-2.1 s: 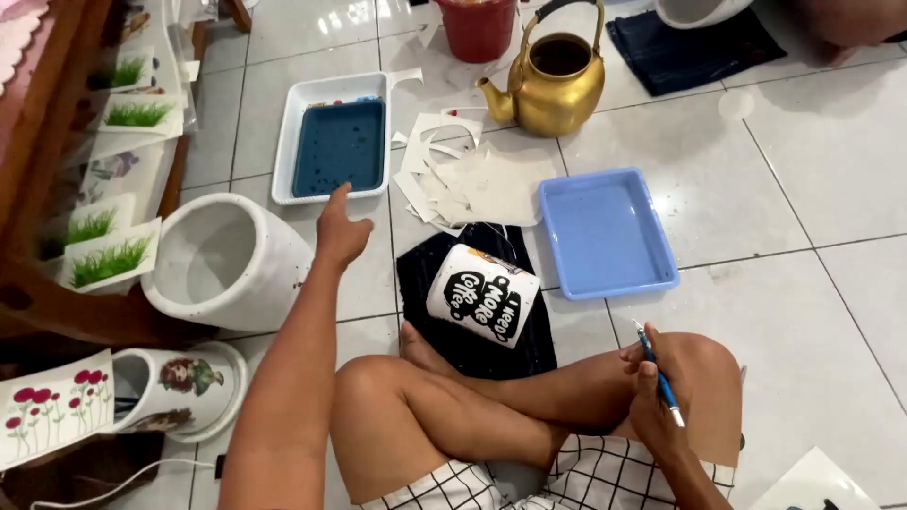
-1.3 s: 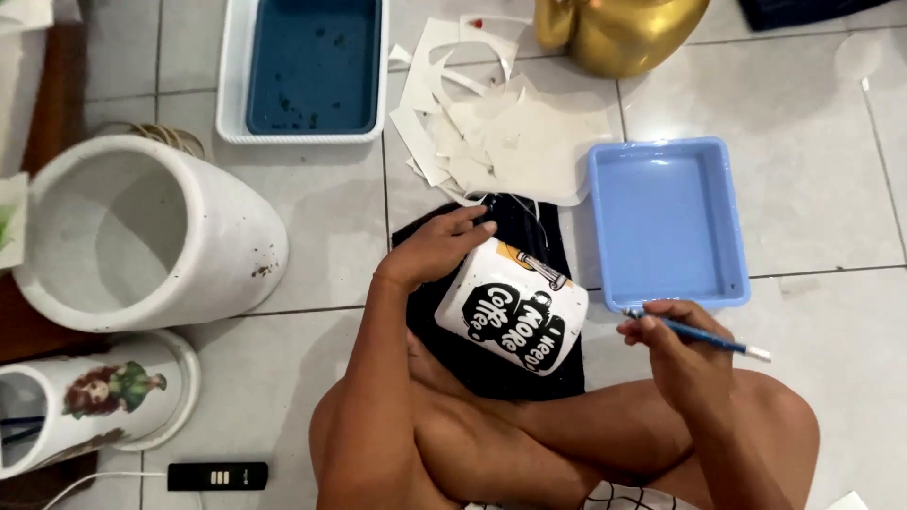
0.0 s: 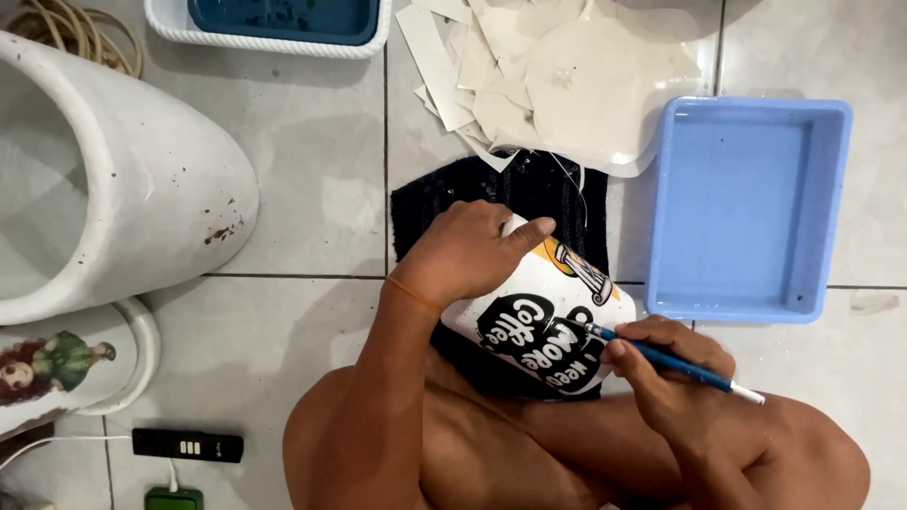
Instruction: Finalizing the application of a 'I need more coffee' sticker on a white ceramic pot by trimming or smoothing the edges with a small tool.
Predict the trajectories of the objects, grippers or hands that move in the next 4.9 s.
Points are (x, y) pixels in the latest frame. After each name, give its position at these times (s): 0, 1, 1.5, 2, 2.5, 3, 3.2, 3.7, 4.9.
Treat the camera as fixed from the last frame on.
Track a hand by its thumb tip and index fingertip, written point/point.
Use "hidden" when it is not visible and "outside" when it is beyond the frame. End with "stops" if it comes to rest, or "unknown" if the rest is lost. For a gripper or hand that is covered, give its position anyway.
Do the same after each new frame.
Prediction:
blue craft knife: (669, 361) (656, 364) (656, 364) (658, 361) (666, 354) (670, 345) (672, 340) (669, 289) (640, 250)
right hand: (612, 338)/(614, 335) (600, 337)/(607, 329) (599, 339)/(605, 328) (601, 338)/(607, 329) (610, 328)/(608, 336) (615, 323)/(615, 330) (617, 323)/(616, 326) (605, 311)/(609, 302) (596, 288)/(593, 292)

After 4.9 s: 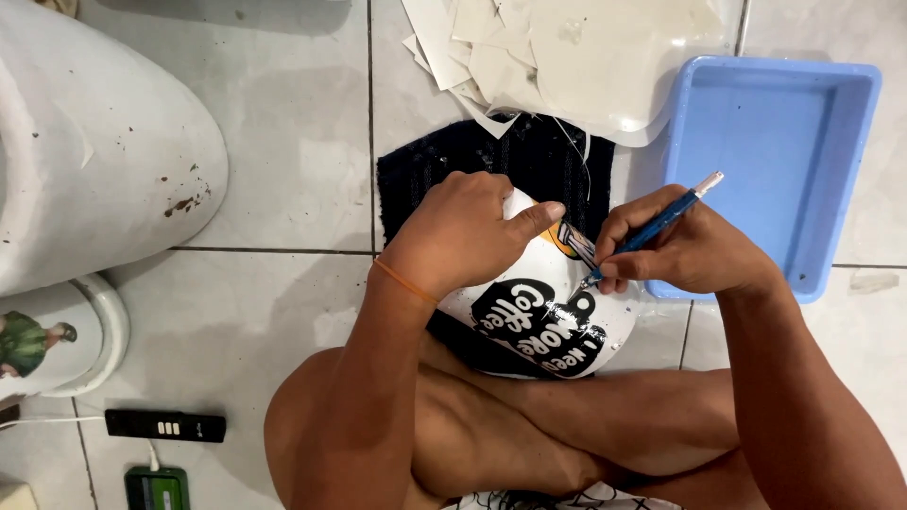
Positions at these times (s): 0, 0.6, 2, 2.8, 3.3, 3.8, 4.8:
blue craft knife: (653, 228) (652, 229) (673, 253) (678, 267) (686, 286) (688, 322) (677, 359)
left hand: (559, 205)/(494, 237) (558, 206)/(493, 238) (520, 218)/(505, 196) (513, 220)/(501, 200) (508, 220)/(498, 200) stops
right hand: (603, 269)/(600, 272) (603, 265)/(605, 267) (618, 275)/(617, 272) (625, 282)/(621, 280) (632, 289)/(631, 293) (639, 303)/(638, 306) (640, 321)/(636, 320)

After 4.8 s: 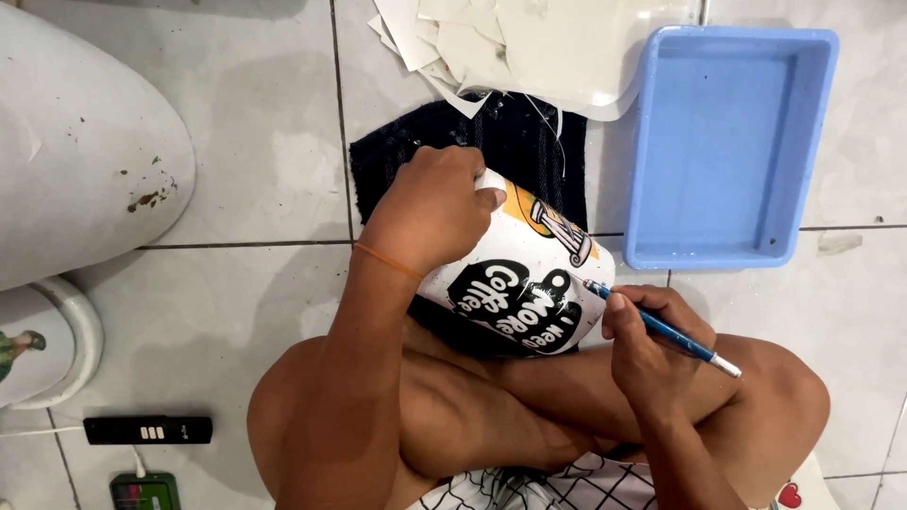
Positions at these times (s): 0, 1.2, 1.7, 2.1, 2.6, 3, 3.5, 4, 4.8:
blue craft knife: (658, 326) (619, 371) (623, 381) (636, 364) (631, 355) (627, 348) (615, 340) (627, 354) (648, 288)
left hand: (483, 193)/(473, 178) (490, 193)/(461, 210) (490, 193)/(460, 210) (492, 194)/(459, 210) (492, 194)/(463, 211) (493, 193)/(462, 210) (496, 191)/(466, 209) (495, 192)/(469, 206) (500, 190)/(471, 201)
right hand: (621, 291)/(617, 291) (600, 326)/(603, 339) (607, 336)/(606, 347) (611, 324)/(615, 324) (604, 314)/(609, 311) (600, 306)/(604, 302) (581, 299)/(588, 292) (590, 316)/(597, 308) (594, 267)/(600, 270)

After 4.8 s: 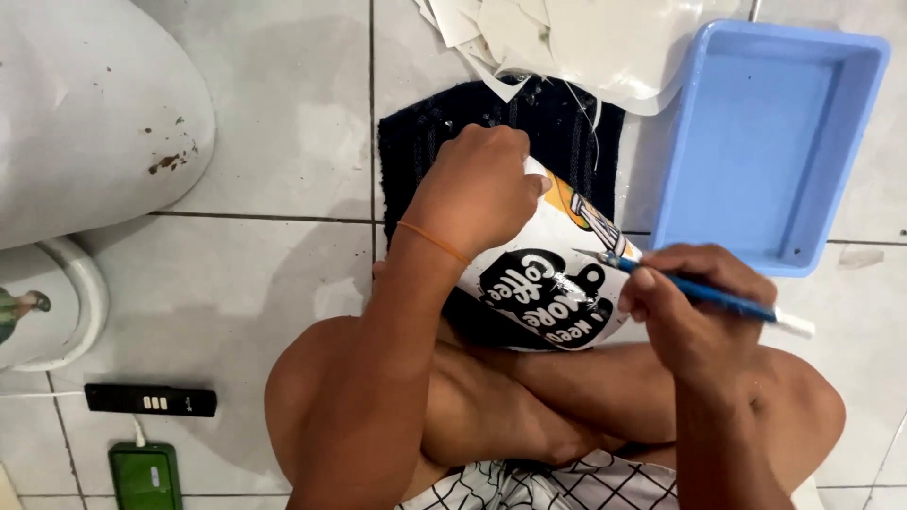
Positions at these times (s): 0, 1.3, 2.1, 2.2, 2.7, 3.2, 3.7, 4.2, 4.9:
blue craft knife: (694, 290) (643, 261) (641, 259) (641, 259) (651, 242) (653, 237) (660, 239) (669, 257) (678, 275)
left hand: (538, 179)/(507, 188) (555, 168)/(518, 177) stops
right hand: (639, 265)/(642, 268) (591, 240)/(589, 242) (590, 241)/(590, 244) (590, 241)/(590, 246) (593, 231)/(599, 238) (597, 228)/(602, 235) (605, 229)/(609, 235) (621, 237)/(618, 246) (631, 248)/(631, 257)

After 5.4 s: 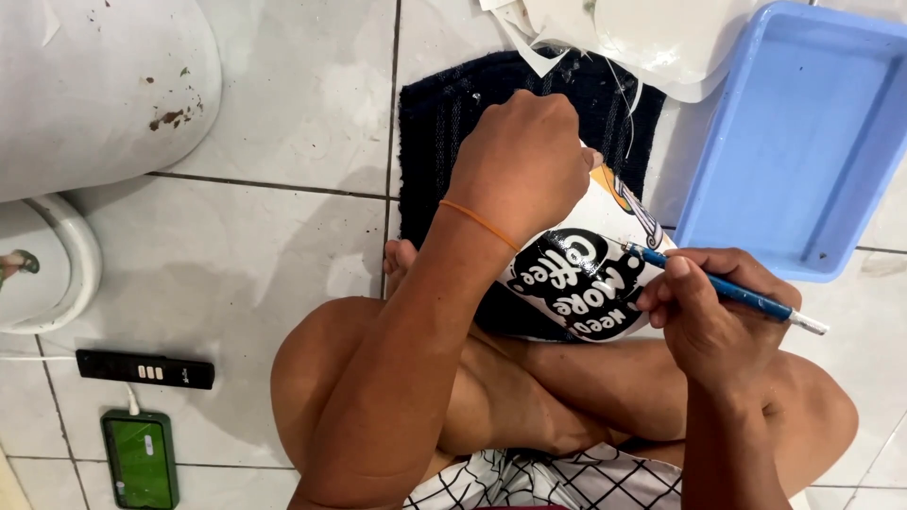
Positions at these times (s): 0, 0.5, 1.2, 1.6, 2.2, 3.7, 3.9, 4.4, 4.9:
blue craft knife: (720, 286) (719, 305) (704, 327) (690, 342) (647, 357) (627, 369) (628, 371) (681, 360) (676, 346)
right hand: (678, 248)/(667, 265) (682, 259)/(672, 285) (680, 282)/(672, 296) (674, 299)/(662, 312) (629, 304)/(639, 319) (625, 320)/(618, 341) (627, 320)/(620, 345) (655, 311)/(655, 321) (662, 302)/(661, 309)

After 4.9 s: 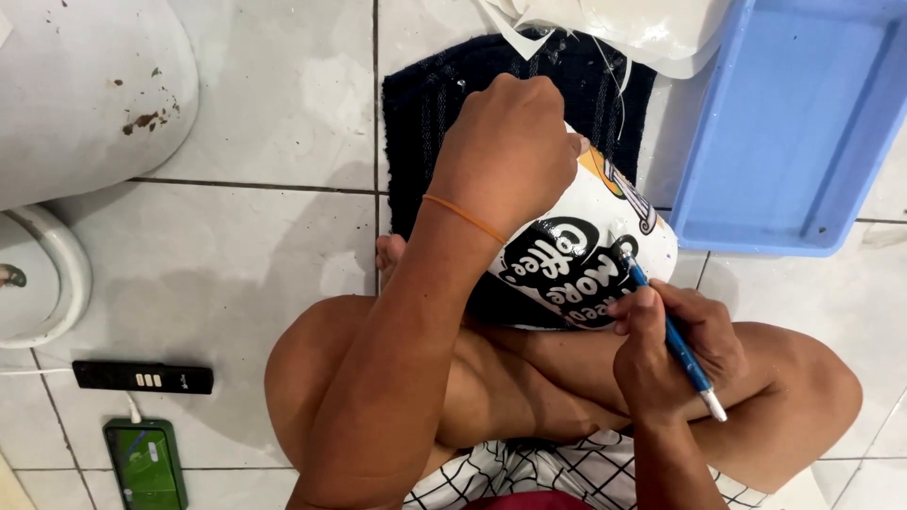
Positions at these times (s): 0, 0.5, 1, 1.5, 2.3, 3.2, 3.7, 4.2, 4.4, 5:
white ceramic pot with coffee sticker: (575, 232) (576, 233) (576, 231) (578, 234) (573, 236) (578, 235) (567, 238) (561, 241) stops
blue craft knife: (669, 331) (665, 312) (678, 325) (673, 312) (658, 288) (723, 347) (755, 383) (752, 415) (751, 427) (762, 457)
left hand: (578, 141)/(540, 145) (578, 140)/(539, 148) (579, 140)/(536, 160) (579, 141)/(546, 152) (604, 95)/(544, 175) (583, 195)/(581, 144) (565, 164)/(567, 184) (538, 154)/(544, 172) (522, 144)/(533, 160) (414, 109)/(439, 109)
right hand: (654, 287)/(653, 294) (644, 262)/(646, 269) (648, 279)/(658, 283) (647, 265)/(656, 270) (617, 239)/(632, 240) (713, 306)/(711, 312) (745, 340)/(732, 343) (741, 376)/(721, 377) (741, 388)/(722, 391) (748, 415)/(733, 420)

